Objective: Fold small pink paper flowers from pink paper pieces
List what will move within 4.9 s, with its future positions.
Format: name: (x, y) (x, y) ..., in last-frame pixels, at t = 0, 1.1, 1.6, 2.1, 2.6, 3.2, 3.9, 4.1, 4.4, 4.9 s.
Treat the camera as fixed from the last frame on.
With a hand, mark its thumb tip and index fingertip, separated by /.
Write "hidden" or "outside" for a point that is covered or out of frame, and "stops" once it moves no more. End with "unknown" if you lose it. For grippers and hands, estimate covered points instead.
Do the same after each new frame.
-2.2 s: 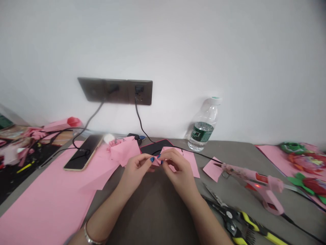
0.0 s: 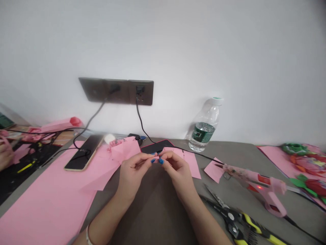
left hand: (154, 159)/(156, 158) (159, 164)/(160, 164) (159, 163)/(159, 156) (152, 154)/(152, 156) (160, 165)/(160, 160) (158, 161)/(158, 161) stops

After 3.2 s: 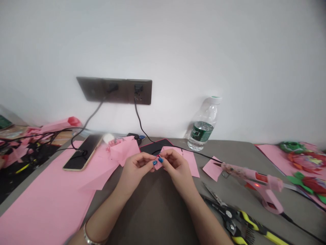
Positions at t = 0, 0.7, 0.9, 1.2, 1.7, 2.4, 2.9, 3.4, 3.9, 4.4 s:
left hand: (156, 161)/(157, 160) (155, 160)/(153, 161) (155, 158)/(153, 162) (155, 160)/(154, 160) (154, 160)/(153, 160) (154, 158)/(153, 161) (155, 158)/(152, 161) (155, 159)/(152, 159) (155, 157)/(152, 154) (158, 161)/(154, 161)
right hand: (159, 157)/(160, 156) (156, 159)/(158, 163) (156, 159)/(157, 164) (158, 158)/(159, 164) (159, 161)/(159, 164) (158, 160)/(157, 164) (157, 160)/(157, 165) (153, 161)/(156, 167) (159, 157)/(161, 164) (158, 158)/(159, 162)

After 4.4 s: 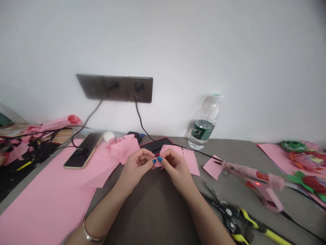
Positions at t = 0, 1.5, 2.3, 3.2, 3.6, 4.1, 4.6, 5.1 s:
small folded pink paper: (157, 162) (152, 155) (154, 160) stops
left hand: (158, 159)/(155, 159) (153, 152)/(150, 155) (155, 155)/(156, 154) (159, 161)/(158, 153) (158, 158)/(158, 155) (158, 158)/(158, 159) (160, 161)/(158, 159) (154, 155)/(150, 164)
right hand: (158, 156)/(159, 160) (159, 160)/(156, 155) (158, 159)/(158, 161) (160, 156)/(162, 161) (158, 156)/(161, 157) (158, 156)/(161, 163) (161, 154)/(164, 164) (157, 158)/(162, 168)

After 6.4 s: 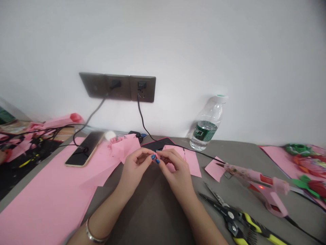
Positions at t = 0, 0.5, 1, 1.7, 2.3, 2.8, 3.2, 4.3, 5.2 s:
right hand: (158, 158)/(155, 155) (158, 158)/(155, 155) (158, 159)/(154, 153) (162, 157)/(154, 149) (161, 158)/(154, 149) (159, 158)/(155, 151) (159, 161)/(159, 162) (157, 164)/(154, 166) (158, 159)/(162, 161)

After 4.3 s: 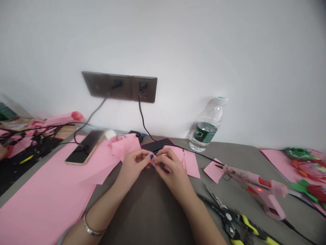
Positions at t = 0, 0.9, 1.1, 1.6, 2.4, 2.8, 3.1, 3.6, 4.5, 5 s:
left hand: (153, 155)/(154, 155) (157, 155)/(158, 156) (157, 157)/(159, 158) (158, 157)/(154, 155) (156, 164)/(155, 160) (155, 159)/(156, 158) (153, 164)/(155, 164) (157, 157)/(157, 157) (157, 159)/(156, 159) (158, 158)/(158, 155)
right hand: (156, 163)/(153, 166) (158, 158)/(162, 161) (158, 158)/(162, 160) (157, 158)/(160, 162) (157, 163)/(153, 155) (158, 162)/(149, 155) (157, 161)/(149, 158) (160, 159)/(155, 155) (163, 159)/(160, 158) (161, 159)/(157, 160)

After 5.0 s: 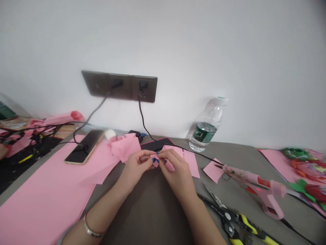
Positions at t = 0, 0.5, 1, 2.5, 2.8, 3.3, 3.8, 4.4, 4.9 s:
small folded pink paper: (155, 161) (155, 160) (155, 160) (160, 161) (159, 161) (153, 154) (157, 157) stops
left hand: (158, 157)/(158, 155) (157, 156)/(157, 153) (155, 157)/(156, 152) (156, 160)/(157, 160) (157, 159)/(156, 160) (149, 155)/(147, 158) (152, 159)/(153, 165) (156, 157)/(157, 158) (156, 160)/(160, 159)
right hand: (161, 159)/(157, 160) (166, 159)/(157, 159) (163, 159)/(157, 157) (161, 158)/(158, 159) (162, 160)/(159, 161) (166, 154)/(162, 157) (157, 158)/(156, 159) (159, 157)/(158, 158) (160, 156)/(159, 160)

